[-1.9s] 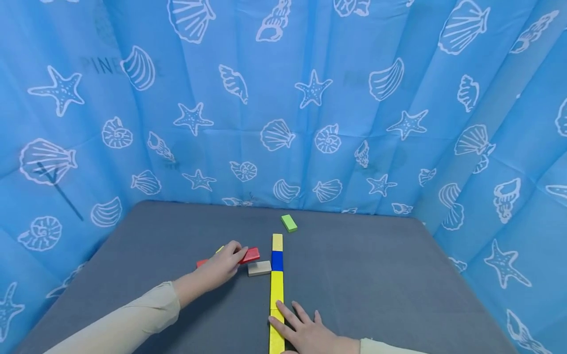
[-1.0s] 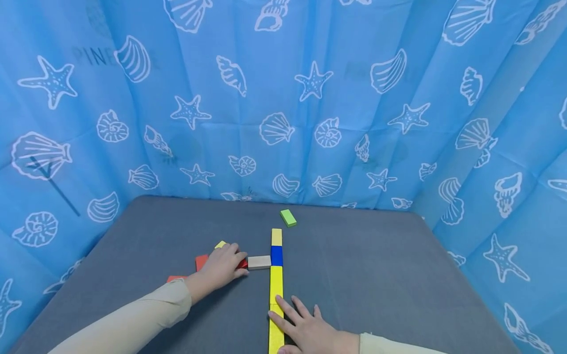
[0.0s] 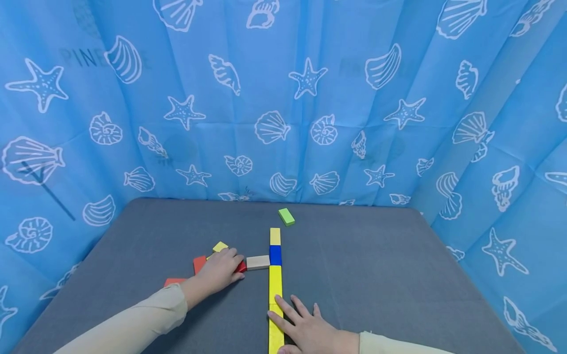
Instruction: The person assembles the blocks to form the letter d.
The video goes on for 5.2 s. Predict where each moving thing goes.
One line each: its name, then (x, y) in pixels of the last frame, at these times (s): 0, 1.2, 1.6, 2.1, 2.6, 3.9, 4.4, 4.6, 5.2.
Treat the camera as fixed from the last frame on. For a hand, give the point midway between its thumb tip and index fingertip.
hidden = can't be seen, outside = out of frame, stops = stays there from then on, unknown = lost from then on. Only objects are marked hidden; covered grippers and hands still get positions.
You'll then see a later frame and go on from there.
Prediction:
light green block: (286, 216) (286, 216) (286, 216) (286, 216) (288, 218) (258, 221) (230, 241) (220, 255) (210, 290)
left hand: (249, 269) (241, 267) (235, 248) (275, 223) (290, 220) (262, 226) (234, 250) (228, 264) (219, 301)

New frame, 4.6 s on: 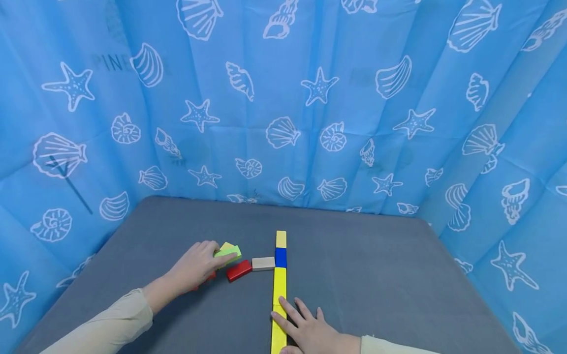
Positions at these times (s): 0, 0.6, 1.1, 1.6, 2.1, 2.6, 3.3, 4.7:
light green block: (228, 254) (216, 288) (218, 301) (221, 293) stops
orange block: (190, 277) (190, 277) (190, 277) (190, 277) (190, 277) (190, 277) (190, 279) (213, 333)
left hand: (235, 263) (224, 299) (229, 308) (228, 300) (229, 298) (205, 288) (192, 287) (222, 344)

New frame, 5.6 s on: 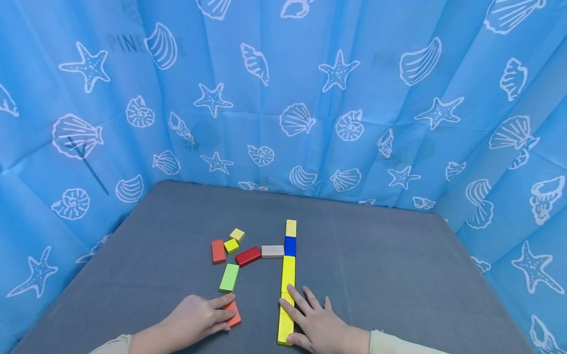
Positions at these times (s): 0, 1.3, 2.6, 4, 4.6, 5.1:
orange block: (218, 252) (218, 252) (214, 246) (222, 318) (246, 347) (249, 351)
left hand: (240, 323) (219, 262) (222, 254) (226, 329) outside outside

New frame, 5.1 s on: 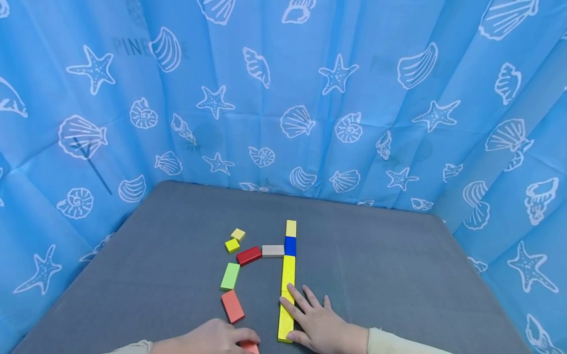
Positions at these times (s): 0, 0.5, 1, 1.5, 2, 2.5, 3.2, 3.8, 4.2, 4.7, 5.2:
orange block: (250, 347) (258, 343) (255, 333) stops
left hand: outside outside outside outside outside (258, 353) (254, 353) (246, 328) (240, 322) (244, 326) (252, 344)

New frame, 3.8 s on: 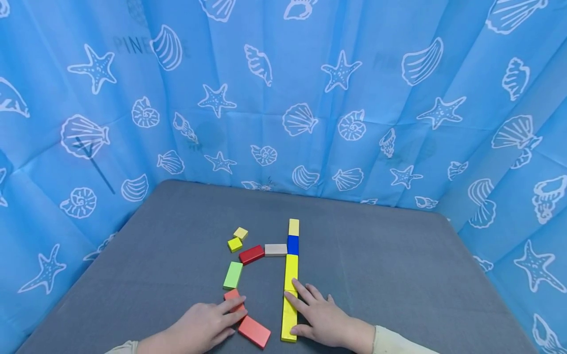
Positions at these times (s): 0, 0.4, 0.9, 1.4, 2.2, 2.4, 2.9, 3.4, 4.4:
bright yellow square block: (235, 244) (235, 244) (235, 244) (235, 244) (235, 244) (235, 244) (235, 245) (235, 245) (229, 268)
left hand: (249, 328) (243, 322) (247, 326) (255, 344) (241, 293) (235, 267) (238, 252) (241, 252) (236, 279)

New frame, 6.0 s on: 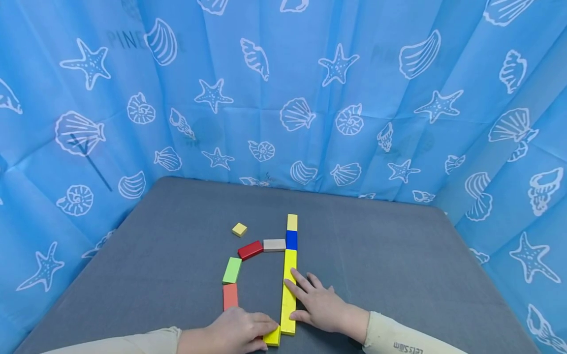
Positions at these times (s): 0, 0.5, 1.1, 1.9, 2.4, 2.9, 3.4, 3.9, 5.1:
left hand: (279, 340) (280, 341) (269, 333) (276, 339) (276, 339) (244, 278) (243, 306) (243, 310) (241, 270)

